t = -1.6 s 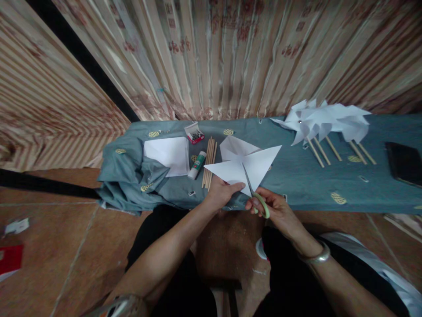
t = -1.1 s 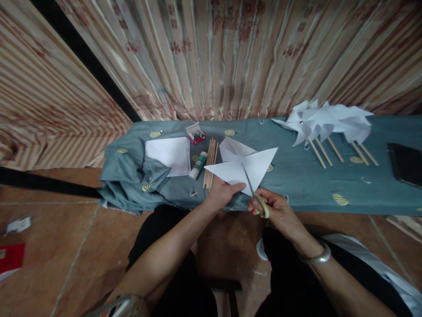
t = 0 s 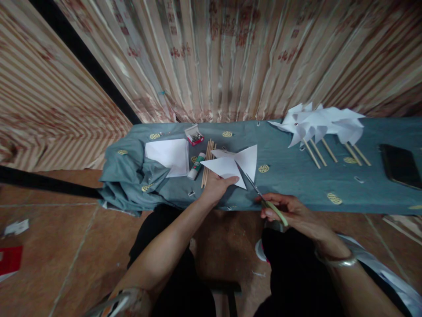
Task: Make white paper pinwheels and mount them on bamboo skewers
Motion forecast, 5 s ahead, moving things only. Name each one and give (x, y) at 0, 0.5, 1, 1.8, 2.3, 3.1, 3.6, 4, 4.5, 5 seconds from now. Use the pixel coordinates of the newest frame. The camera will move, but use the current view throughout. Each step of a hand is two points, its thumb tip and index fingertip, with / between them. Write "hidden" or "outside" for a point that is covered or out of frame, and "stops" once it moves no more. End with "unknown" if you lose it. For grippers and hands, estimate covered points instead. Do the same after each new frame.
green-handled scissors: (262, 199) (284, 172) stops
white paper pinwheel sheet: (233, 164) (243, 171) (240, 173) (238, 171) (238, 169) stops
left hand: (243, 177)/(235, 168) (251, 185)/(244, 177) (242, 197)/(239, 191) (237, 195)/(239, 192) (235, 189)/(240, 183) (233, 184)/(239, 182) stops
right hand: (262, 215)/(256, 204) (286, 183)/(290, 173) (254, 197)/(247, 180) (245, 190)/(238, 189) (241, 177)/(239, 180) (240, 176)/(239, 176) (243, 177)/(237, 175) (244, 178)/(235, 173) stops

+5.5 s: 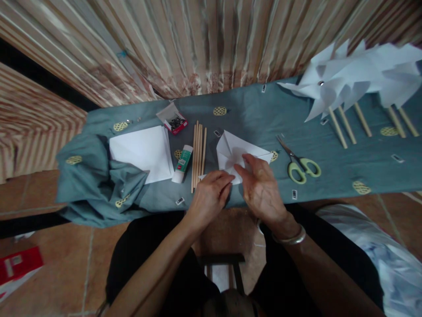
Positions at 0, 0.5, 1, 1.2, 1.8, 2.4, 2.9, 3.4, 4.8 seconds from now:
white paper pinwheel sheet: (237, 159) (237, 159) (236, 160) (237, 160) (240, 163) (244, 172) (239, 172) (236, 173) (242, 167)
left hand: (229, 184)/(237, 180) (227, 188)/(234, 178) (210, 177)/(215, 165) (232, 189)/(235, 177) (232, 187)/(238, 176) (225, 180)/(235, 175) (220, 180)/(231, 172) (231, 190)/(235, 182) (251, 194)/(249, 192)
right hand: (242, 179)/(229, 168) (241, 178)/(230, 169) (243, 176)/(231, 170) (245, 175)/(233, 167) (259, 156)/(255, 142) (274, 172)/(271, 158) (255, 184)/(238, 169) (247, 181)/(234, 171) (278, 177)/(271, 167)

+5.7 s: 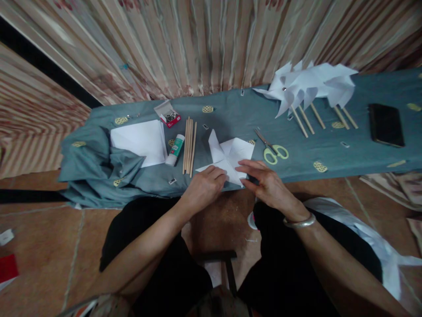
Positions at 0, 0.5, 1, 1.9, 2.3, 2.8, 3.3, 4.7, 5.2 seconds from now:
left hand: (224, 181)/(226, 181) (225, 181)/(227, 180) (223, 179)/(229, 174) (222, 174)/(229, 171) (221, 173)/(229, 170) (220, 172)/(229, 169) (220, 172)/(229, 170) (210, 172)/(216, 168) (219, 174)/(222, 168)
right hand: (242, 180)/(233, 171) (236, 174)/(233, 174) (234, 167)/(232, 168) (232, 164)/(229, 163) (236, 167)/(223, 162) (236, 167)/(224, 161) (233, 166)/(224, 160) (233, 169)/(223, 160) (241, 161)/(230, 152)

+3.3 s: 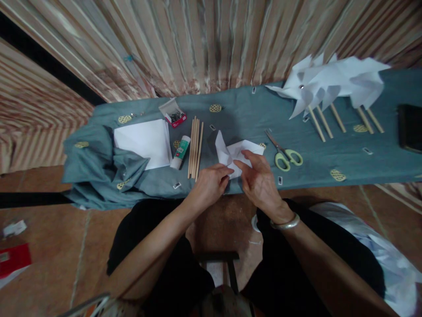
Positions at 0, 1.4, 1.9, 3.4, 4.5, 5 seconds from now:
left hand: (227, 177)/(237, 175) (217, 177)/(224, 173) (226, 180)/(230, 173) (228, 172)/(231, 169) stops
right hand: (242, 171)/(232, 164) (241, 174)/(230, 163) (251, 166)/(239, 156) (247, 168)/(244, 158) (243, 172)/(235, 164) (243, 171)/(233, 163)

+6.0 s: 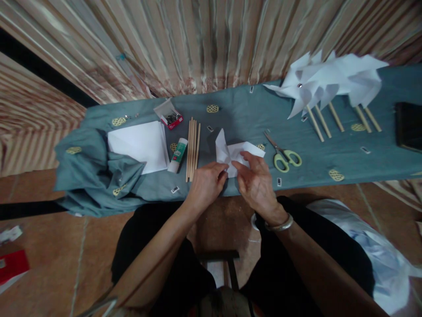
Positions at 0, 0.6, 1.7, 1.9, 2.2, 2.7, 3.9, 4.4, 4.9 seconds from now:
white paper pinwheel sheet: (233, 158) (233, 159) (233, 156) (234, 156) (233, 154) (230, 151) (228, 149) (226, 151) (222, 157)
left hand: (225, 173)/(230, 170) (227, 174)/(230, 170) (223, 173)/(214, 147) (229, 171)/(217, 152) (228, 162)/(227, 159) (238, 168)/(222, 148) (230, 153)/(222, 140) (227, 152)/(217, 141) (223, 156)/(214, 143)
right hand: (240, 172)/(230, 164) (240, 174)/(228, 162) (239, 167)/(231, 162) (239, 167)/(229, 161) (240, 164)/(231, 158) (235, 173)/(228, 155) (238, 170)/(228, 154) (241, 174)/(232, 158) (266, 179)/(262, 159)

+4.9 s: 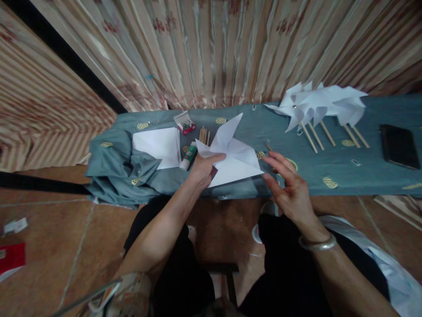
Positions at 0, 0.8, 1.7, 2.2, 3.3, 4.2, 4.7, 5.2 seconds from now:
white paper pinwheel sheet: (228, 156) (241, 169) (246, 172) (247, 173) (245, 171) (247, 173) (246, 171) (242, 167)
left hand: (229, 155)/(221, 145) (243, 171)/(238, 162) (248, 175)/(241, 160) (248, 176)/(242, 160) (247, 173)/(242, 161) (248, 174)/(241, 160) (247, 173)/(241, 161) (244, 170)/(237, 158)
right hand: (264, 176)/(261, 159) (254, 186)/(250, 184) (250, 178)/(252, 181) (248, 177)/(253, 181) (250, 174)/(253, 179) (249, 174)/(253, 181) (249, 173)/(252, 179) (257, 166)/(264, 153)

